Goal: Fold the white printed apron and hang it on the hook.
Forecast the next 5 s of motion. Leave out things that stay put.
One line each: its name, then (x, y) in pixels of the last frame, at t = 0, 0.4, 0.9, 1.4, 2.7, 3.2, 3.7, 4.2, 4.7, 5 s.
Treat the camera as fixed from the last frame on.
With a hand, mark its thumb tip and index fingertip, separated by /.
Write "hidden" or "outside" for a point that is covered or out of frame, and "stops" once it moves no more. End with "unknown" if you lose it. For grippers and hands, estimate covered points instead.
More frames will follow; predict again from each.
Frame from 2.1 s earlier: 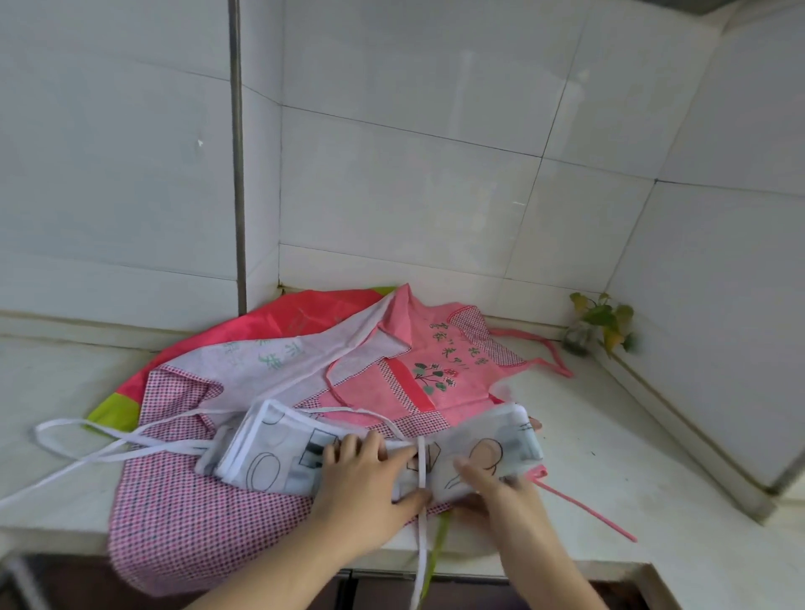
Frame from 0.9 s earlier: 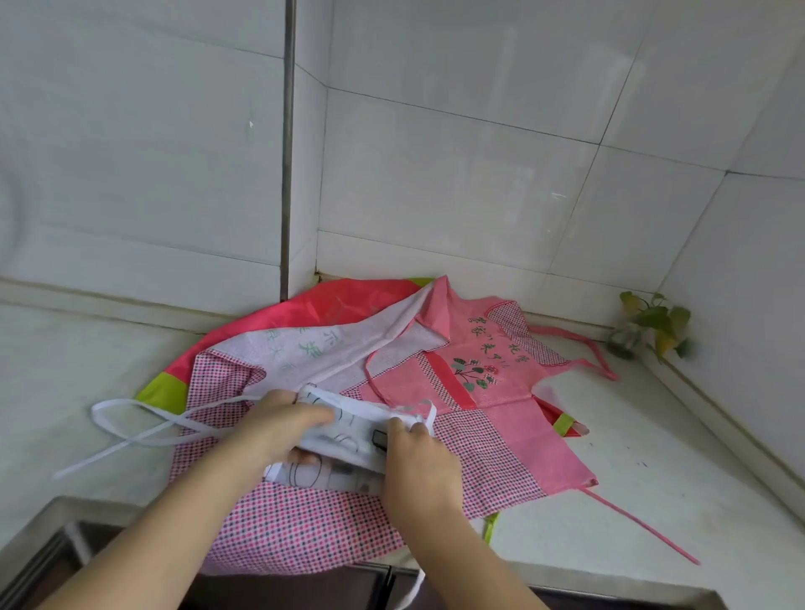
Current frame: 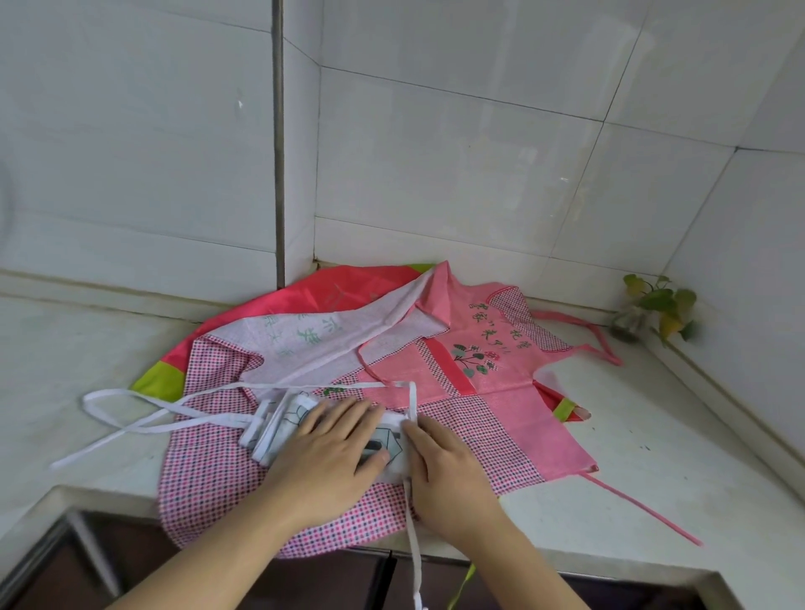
white printed apron: (337, 436) (344, 430) (326, 428) (332, 416) (321, 430) (329, 425) (402, 413) (449, 481) (480, 562) (425, 435)
left hand: (386, 445)/(380, 392) (388, 450)/(383, 398) (352, 434)/(376, 420) (334, 410)/(351, 413) (311, 434)/(312, 388) (326, 436)/(304, 388) (392, 422)/(396, 421) (453, 490)/(435, 435) (484, 594)/(466, 487) (428, 438)/(396, 382)
right hand: (413, 448)/(406, 423) (402, 447)/(418, 451) (364, 453)/(374, 434) (338, 454)/(363, 415) (330, 488)/(328, 437) (351, 432)/(353, 438) (428, 419)/(436, 414) (498, 470)/(504, 451) (515, 417)/(538, 457) (466, 512)/(460, 545)

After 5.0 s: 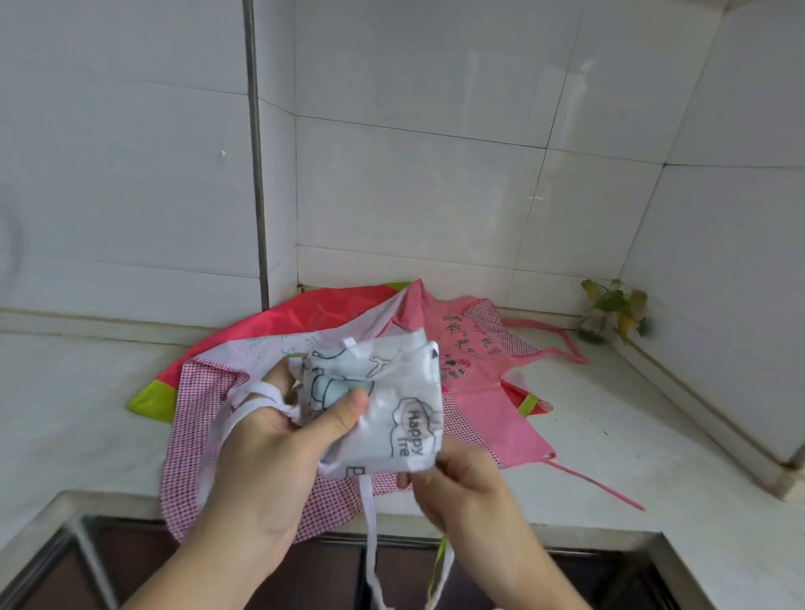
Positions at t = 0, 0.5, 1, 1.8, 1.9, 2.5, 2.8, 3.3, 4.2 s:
white printed apron: (374, 406) (382, 439) (425, 494) (390, 455) (413, 496) (379, 449) (388, 452) (392, 490) (367, 452)
left hand: (372, 405)/(349, 365) (391, 440)/(378, 416) (425, 486)/(405, 434) (392, 456)/(374, 409) (410, 502)/(386, 437) (354, 471)/(350, 478) (404, 467)/(368, 440) (409, 498)/(371, 446) (362, 442)/(334, 436)
right hand: (410, 468)/(406, 494) (395, 475)/(411, 483) (427, 393)/(437, 406) (405, 510)/(440, 497) (427, 469)/(449, 466) (420, 435)/(407, 465) (401, 463)/(402, 507) (490, 444)/(469, 443) (396, 502)/(420, 542)

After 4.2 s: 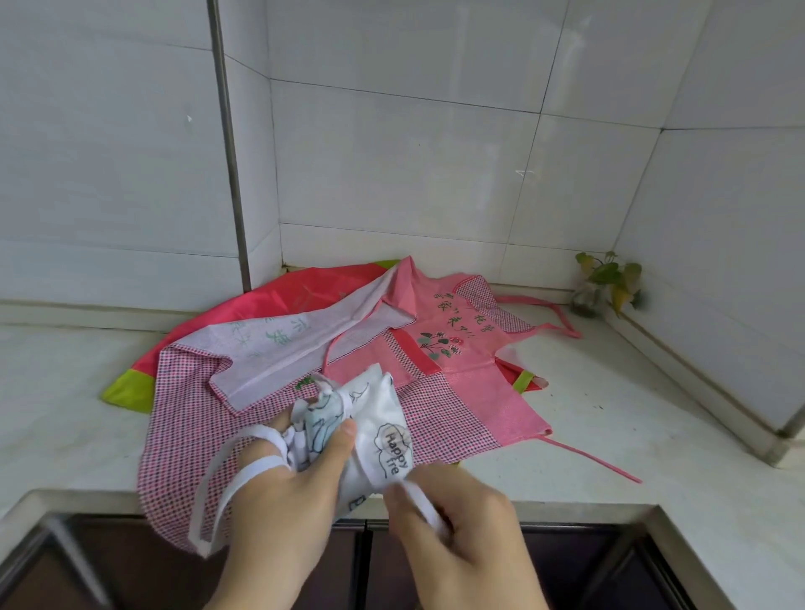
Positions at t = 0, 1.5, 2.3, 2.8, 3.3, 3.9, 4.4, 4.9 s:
white printed apron: (356, 438) (362, 429) (356, 438) (345, 456) (345, 455) (351, 461) (358, 471) (342, 467)
left hand: (351, 427)/(321, 422) (351, 404)/(335, 418) (355, 458)/(351, 468) (271, 398)/(293, 408) (321, 408)/(295, 438) (367, 395)/(367, 417) (364, 403)/(357, 430) (350, 424)/(379, 414)
right hand: (388, 491)/(415, 532) (389, 479)/(372, 479) (375, 456)/(364, 423) (383, 464)/(358, 428) (382, 463)/(359, 423) (388, 469)/(361, 429) (367, 419)/(368, 427) (353, 409)/(350, 423)

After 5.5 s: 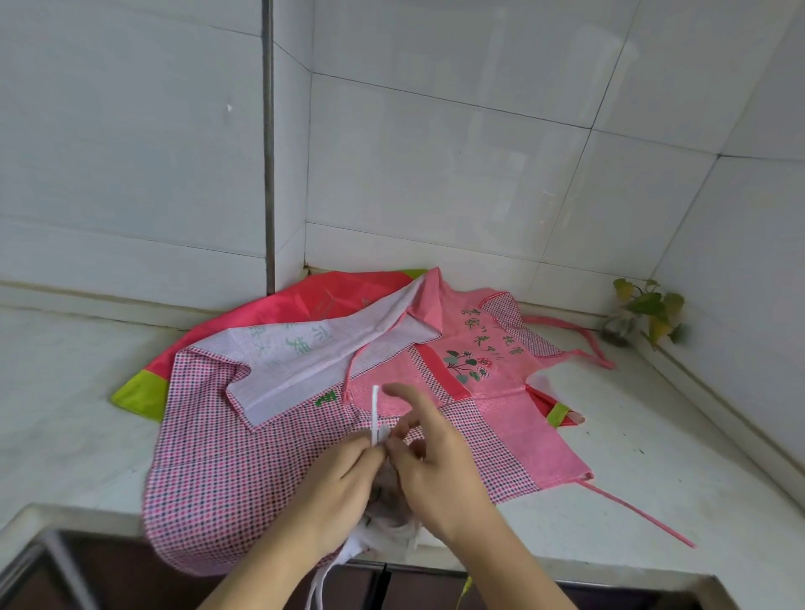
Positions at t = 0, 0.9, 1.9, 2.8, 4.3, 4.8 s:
white printed apron: (384, 509) (372, 506) (403, 503) (420, 493) (428, 506) (419, 505)
left hand: (382, 439)/(402, 462) (386, 450)/(391, 452) (405, 483)/(409, 481) (411, 461)/(408, 477) (428, 461)/(437, 469) (433, 440)/(427, 440)
right hand: (398, 440)/(379, 398) (382, 468)/(402, 466) (430, 450)/(433, 469) (441, 421)/(442, 440) (443, 437)/(432, 450) (426, 457)/(418, 467)

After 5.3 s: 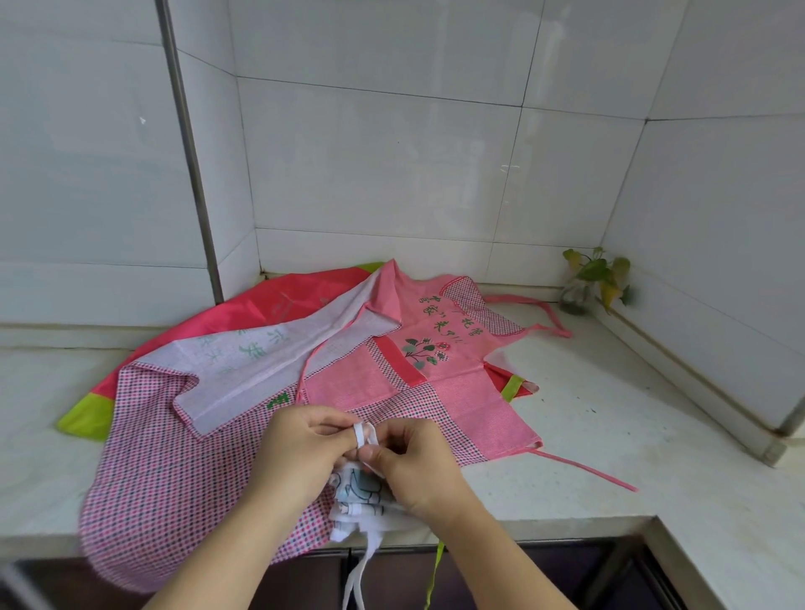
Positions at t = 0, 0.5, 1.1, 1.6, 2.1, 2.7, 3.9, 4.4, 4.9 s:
left hand: (365, 435)/(367, 430) (361, 433)/(370, 431) (376, 440)/(374, 460) (372, 440)/(368, 464) (374, 446)/(387, 455) (373, 443)/(378, 460) (348, 459)/(348, 439) (368, 486)/(362, 477) (365, 494)/(359, 486)
right hand: (360, 447)/(363, 459) (372, 438)/(371, 465) (389, 430)/(379, 435) (383, 439)/(371, 432) (384, 454)/(376, 444) (370, 456)/(367, 445) (376, 457)/(364, 461) (379, 455)/(375, 466) (375, 457)/(379, 472)

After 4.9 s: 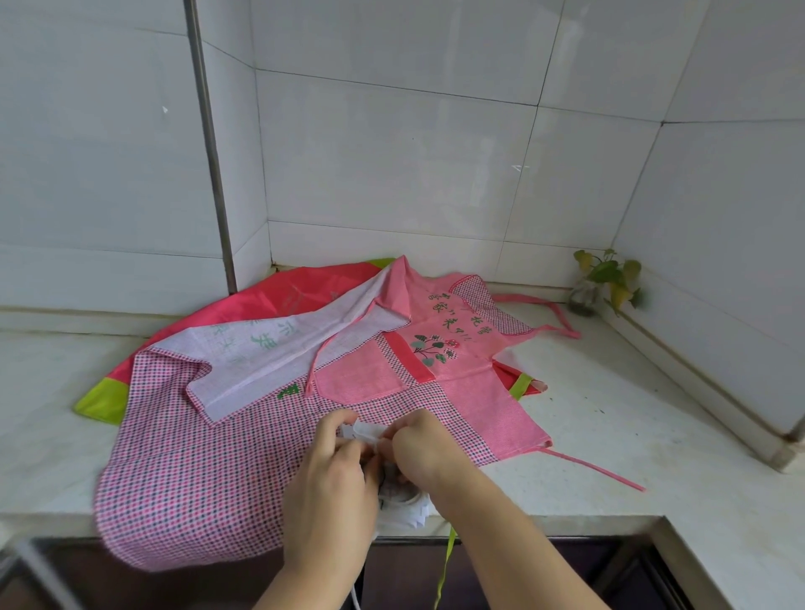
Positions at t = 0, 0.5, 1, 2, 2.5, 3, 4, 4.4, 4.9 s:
white printed apron: (390, 484) (390, 483) (375, 472) (387, 452) (423, 477) outside outside outside outside
left hand: (376, 485)/(370, 477) (373, 467)/(375, 473) (358, 474)/(369, 476) (378, 438)/(376, 451) (417, 436)/(419, 451) (654, 439)/(735, 564) outside outside outside
right hand: (387, 449)/(389, 464) (398, 452)/(379, 450) (404, 448)/(387, 437) (427, 428)/(401, 404) (456, 490)/(441, 498) (733, 382)/outside outside outside outside

